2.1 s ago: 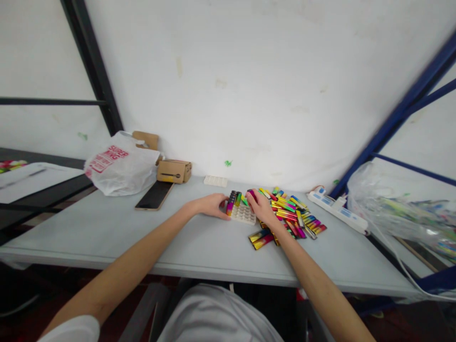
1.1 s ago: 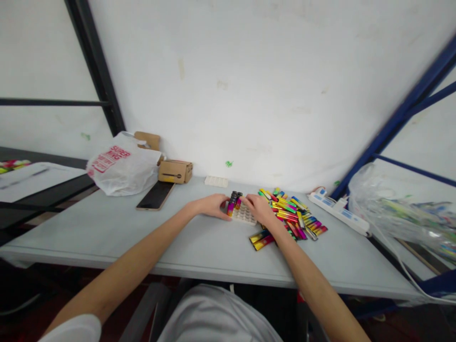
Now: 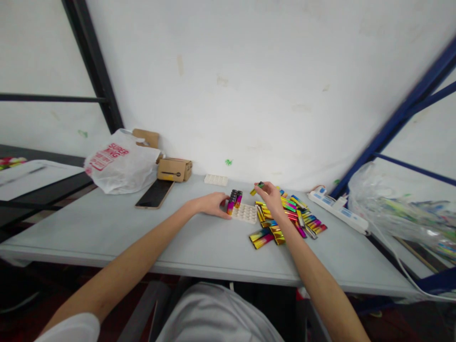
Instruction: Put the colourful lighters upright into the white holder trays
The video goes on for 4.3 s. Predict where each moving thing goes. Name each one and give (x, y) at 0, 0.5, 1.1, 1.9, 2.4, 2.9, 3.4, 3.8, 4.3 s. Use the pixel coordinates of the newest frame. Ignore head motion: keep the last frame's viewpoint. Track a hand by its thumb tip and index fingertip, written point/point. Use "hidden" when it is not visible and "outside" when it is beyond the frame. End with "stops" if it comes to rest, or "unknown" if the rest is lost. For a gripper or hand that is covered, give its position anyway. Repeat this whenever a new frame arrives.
green and gold lighter: (257, 188) (257, 193) (256, 195) (254, 197) (242, 204) (239, 203) stops
green and gold lighter: (265, 192) (265, 192) (265, 192) (265, 192) (265, 192) (265, 192) (264, 192) (263, 192) (255, 193)
right hand: (255, 187)/(258, 186) (249, 190)/(252, 197) (249, 191)/(253, 200) (246, 194)/(248, 200) (241, 198)/(246, 208) (239, 201)/(245, 207) (257, 193)/(256, 197) (262, 198)/(265, 195) (257, 193)/(258, 191)

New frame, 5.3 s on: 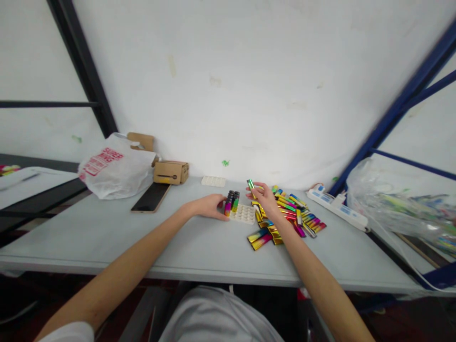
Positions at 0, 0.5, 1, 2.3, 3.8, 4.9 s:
green and gold lighter: (252, 188) (256, 192) (254, 196) (235, 207) stops
silver and gold lighter: hidden hidden (264, 192) (264, 192) (258, 196) (251, 199)
right hand: (251, 188)/(252, 185) (248, 188)/(250, 200) (247, 193)/(252, 203) (234, 205)/(243, 213) (260, 199)/(261, 199) (252, 190)/(251, 186)

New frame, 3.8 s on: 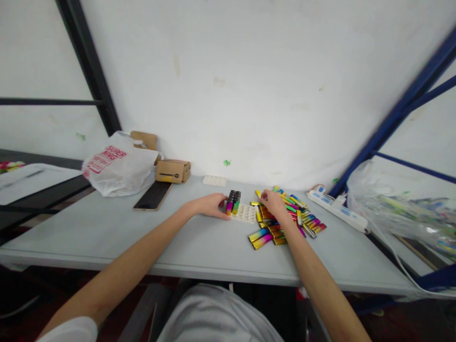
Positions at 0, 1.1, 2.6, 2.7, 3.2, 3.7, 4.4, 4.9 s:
silver and gold lighter: (259, 196) (253, 198) (248, 207) (242, 207) (237, 208) stops
red and gold lighter: hidden hidden (271, 193) (271, 193) (271, 193) (271, 193) (262, 186) (261, 193)
right hand: (261, 199)/(262, 199) (254, 190)/(252, 186) (242, 201)/(251, 210) (240, 203)/(248, 212) (232, 211)/(240, 214) (271, 196)/(269, 195) (263, 183)/(261, 188) (259, 183)/(257, 198)

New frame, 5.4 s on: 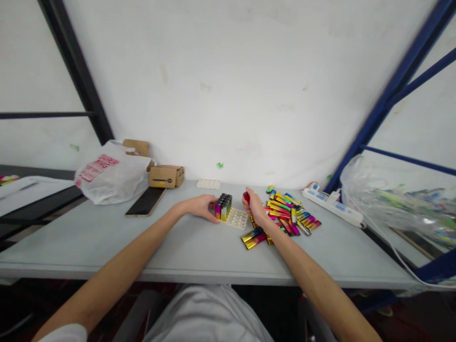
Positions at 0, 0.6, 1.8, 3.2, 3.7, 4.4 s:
green and gold lighter: hidden hidden hidden (254, 198) (254, 193) (236, 201)

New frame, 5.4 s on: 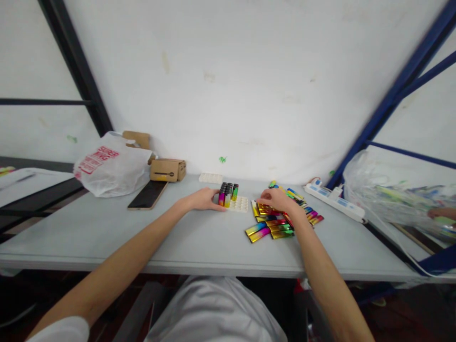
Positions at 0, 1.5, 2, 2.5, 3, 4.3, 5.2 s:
silver and gold lighter: (262, 200) (253, 187) (255, 191) (245, 191) (237, 195) stops
green and gold lighter: hidden (273, 184) (273, 184) (273, 184) (273, 184) (266, 189) (253, 191)
right hand: (257, 201)/(260, 202) (253, 178)/(250, 188) (255, 185)/(257, 194) (246, 183)/(242, 195) (239, 191)/(239, 191) (264, 190)/(263, 189) (257, 189)/(253, 191)

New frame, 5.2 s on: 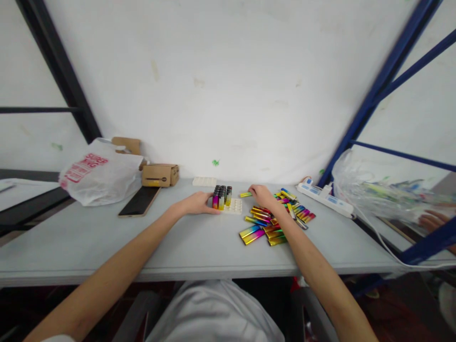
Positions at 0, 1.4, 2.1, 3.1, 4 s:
green and gold lighter: (247, 194) (237, 193) hidden (229, 201) (228, 200)
right hand: (251, 191)/(247, 194) (233, 189)/(236, 199) unknown

